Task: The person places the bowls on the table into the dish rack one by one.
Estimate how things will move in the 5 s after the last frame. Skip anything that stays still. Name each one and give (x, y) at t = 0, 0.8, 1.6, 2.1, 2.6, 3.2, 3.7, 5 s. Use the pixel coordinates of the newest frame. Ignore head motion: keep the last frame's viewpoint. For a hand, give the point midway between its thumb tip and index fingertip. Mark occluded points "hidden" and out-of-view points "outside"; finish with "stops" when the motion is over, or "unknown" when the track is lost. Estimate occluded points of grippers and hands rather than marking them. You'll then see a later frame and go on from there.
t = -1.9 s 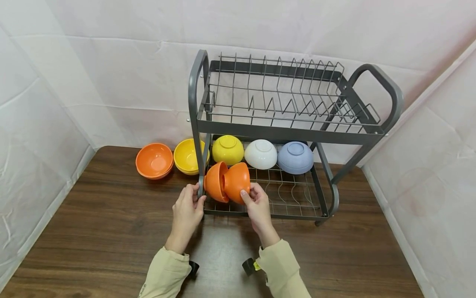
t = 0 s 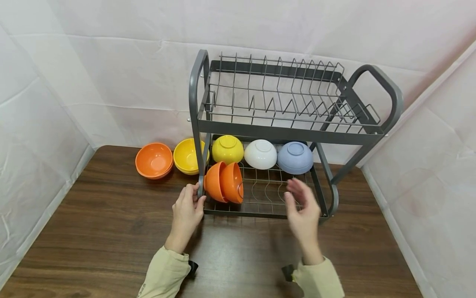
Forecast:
left hand: (210, 191) (210, 192) (210, 192) (204, 185) (164, 153) (150, 163) (148, 164) (142, 153)
right hand: (293, 184) (377, 152) (364, 152) stops

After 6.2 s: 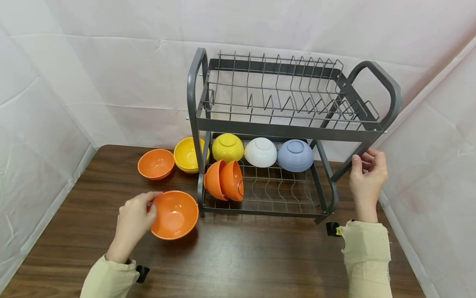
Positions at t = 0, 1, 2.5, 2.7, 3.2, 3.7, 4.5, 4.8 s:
orange bowl: (174, 215) (216, 234) (236, 236) (236, 235) (246, 219) (259, 192) (258, 179) (255, 179)
left hand: (168, 196) (210, 212) (231, 212) (232, 209) (219, 191) (209, 186) stops
right hand: (361, 152) (356, 155) (250, 257) (252, 257) (263, 241) (270, 211) (272, 188) (269, 187)

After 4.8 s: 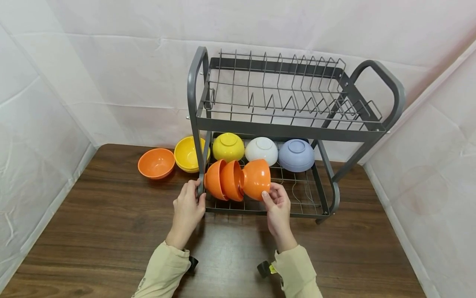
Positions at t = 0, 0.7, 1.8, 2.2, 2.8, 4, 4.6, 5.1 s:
left hand: (210, 187) (210, 187) (210, 187) (210, 187) (210, 187) (173, 163) (151, 166) (149, 168)
right hand: (269, 187) (257, 189) (268, 185) (343, 167) (363, 150) stops

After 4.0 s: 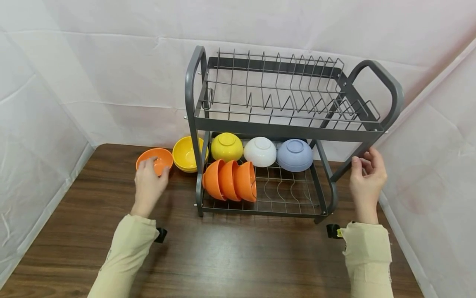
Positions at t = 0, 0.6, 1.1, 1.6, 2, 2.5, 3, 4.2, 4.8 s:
orange bowl: (155, 161) (156, 164) (154, 164) (149, 168) (151, 183) (168, 215) (198, 235) (243, 243) (242, 241)
left hand: (171, 163) (150, 166) (147, 168) (140, 169) (140, 176) (157, 200) (188, 216) (232, 221) (233, 218)

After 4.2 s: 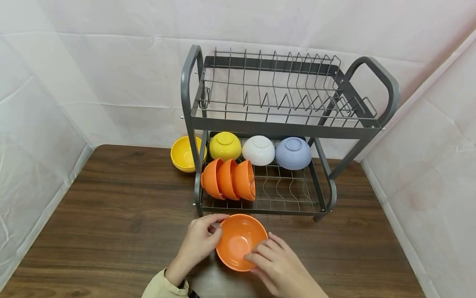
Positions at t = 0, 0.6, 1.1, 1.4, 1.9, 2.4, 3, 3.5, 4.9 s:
orange bowl: (242, 242) (242, 240) (252, 221) (267, 193) (273, 175) (266, 181) (259, 180) stops
left hand: (231, 220) (232, 217) (211, 187) (208, 183) stops
right hand: (252, 262) (256, 262) (266, 242) (275, 215) (285, 187) (276, 187) (266, 188) (265, 189) (360, 146)

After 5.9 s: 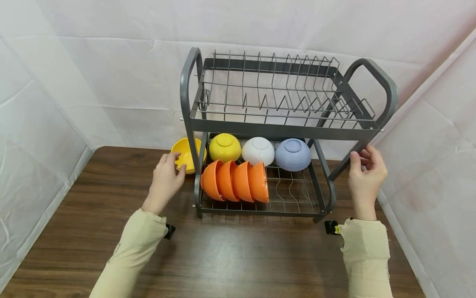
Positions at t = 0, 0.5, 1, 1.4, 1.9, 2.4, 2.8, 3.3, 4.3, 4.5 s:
yellow bowl: (187, 154) (187, 154) (187, 154) (187, 153) (186, 154) (179, 148) (166, 163) (159, 188) (196, 238) (207, 243)
left hand: (191, 160) (181, 144) (179, 154) (180, 154) (180, 146) (170, 139) (159, 151) (151, 173) (189, 217) (201, 219)

